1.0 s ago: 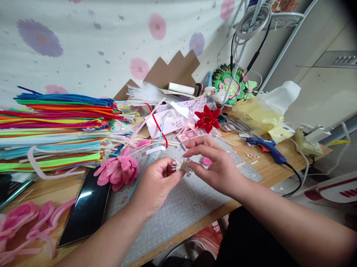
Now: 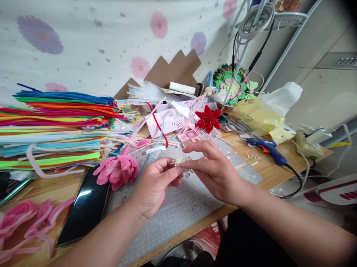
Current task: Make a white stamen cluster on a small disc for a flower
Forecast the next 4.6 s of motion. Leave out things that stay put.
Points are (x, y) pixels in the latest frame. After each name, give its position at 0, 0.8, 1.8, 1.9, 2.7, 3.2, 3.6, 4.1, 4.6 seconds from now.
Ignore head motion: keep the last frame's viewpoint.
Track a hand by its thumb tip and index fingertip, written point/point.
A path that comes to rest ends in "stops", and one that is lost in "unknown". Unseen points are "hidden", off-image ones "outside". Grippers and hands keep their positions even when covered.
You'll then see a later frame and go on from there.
white stamen cluster: (182, 164) (182, 168) (178, 163) (178, 166) (181, 168) (183, 170) (183, 176) (187, 176) (184, 179)
left hand: (184, 169)/(181, 170) (185, 172)/(183, 173) (194, 171)/(182, 162) (197, 174)/(184, 165) (197, 178)/(183, 170) (199, 181)/(185, 173) (205, 190)/(193, 178) (204, 184)/(189, 173) (195, 186)/(183, 174)
right hand: (196, 165)/(181, 168) (183, 170)/(182, 154) (199, 185)/(196, 151) (205, 183)/(203, 157) (206, 179)/(207, 183) (205, 186)/(201, 162) (204, 189)/(198, 164) (207, 189)/(198, 164) (238, 146)/(237, 150)

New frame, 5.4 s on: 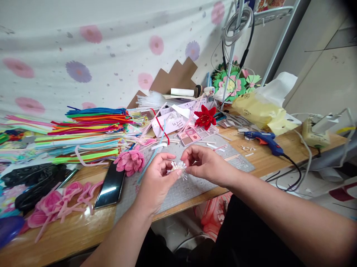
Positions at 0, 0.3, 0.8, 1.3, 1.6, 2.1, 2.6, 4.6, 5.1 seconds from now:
white stamen cluster: (180, 168) (180, 169) (180, 168) (177, 166) (176, 165) (178, 160) stops
left hand: (182, 169)/(175, 159) (183, 172)/(176, 162) (180, 167)/(173, 161) (171, 161)/(170, 159) (173, 162)/(169, 158) (170, 151)/(169, 152) (175, 192)/(177, 198) unknown
right hand: (186, 171)/(184, 163) (189, 172)/(186, 163) (185, 163)/(183, 155) (178, 168)/(176, 154) (178, 162)/(178, 151) (201, 137)/(203, 139) (172, 203)/(166, 191) unknown

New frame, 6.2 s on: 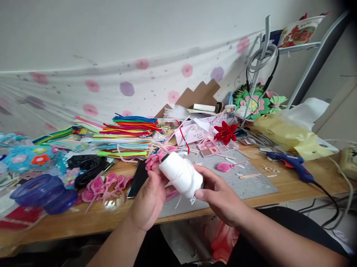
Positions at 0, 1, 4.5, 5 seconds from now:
white thread spool: (181, 174) (153, 176) hidden hidden
large metal scissors: (255, 139) (255, 139) (255, 139) (260, 150)
left hand: (156, 171)/(175, 161) (134, 170)/(145, 162) unknown
right hand: (194, 193)/(189, 170) (191, 184)/(196, 198) unknown

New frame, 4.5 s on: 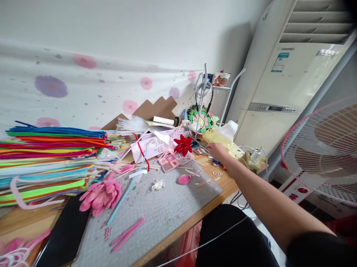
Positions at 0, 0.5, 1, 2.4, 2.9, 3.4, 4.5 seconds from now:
large metal scissors: (203, 148) (208, 160) (228, 201) hidden (163, 259) (245, 186) (217, 183)
length of white thread: hidden hidden hidden hidden outside (195, 258) (201, 201)

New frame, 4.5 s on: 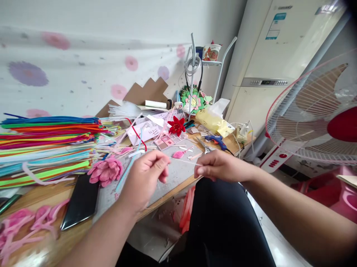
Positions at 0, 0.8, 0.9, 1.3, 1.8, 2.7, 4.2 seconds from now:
length of white thread: (183, 161) (115, 111) (110, 109) (106, 99) (95, 97) (109, 102) (120, 116)
left hand: (170, 157)/(170, 165) (129, 171)/(137, 168) (126, 175)/(136, 171) (134, 182)/(142, 185) (106, 165)/(110, 149) (134, 165)/(142, 164) (142, 191)/(147, 194)
right hand: (195, 173)/(195, 183) outside/(59, 44) outside/(52, 38) unknown

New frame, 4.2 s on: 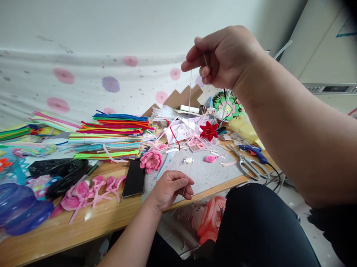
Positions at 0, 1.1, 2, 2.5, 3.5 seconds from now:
length of white thread: (189, 115) (189, 111) (190, 113) (210, 136) (241, 175)
left hand: (192, 179)/(193, 184) (185, 150)/(187, 151) (194, 168)/(197, 172) (197, 187)/(194, 194) (213, 211)/(215, 193)
right hand: (195, 38)/(193, 57) (196, 47)/(197, 62) (198, 49)/(193, 62) (221, 68)/(216, 73) (244, 141)/(241, 143)

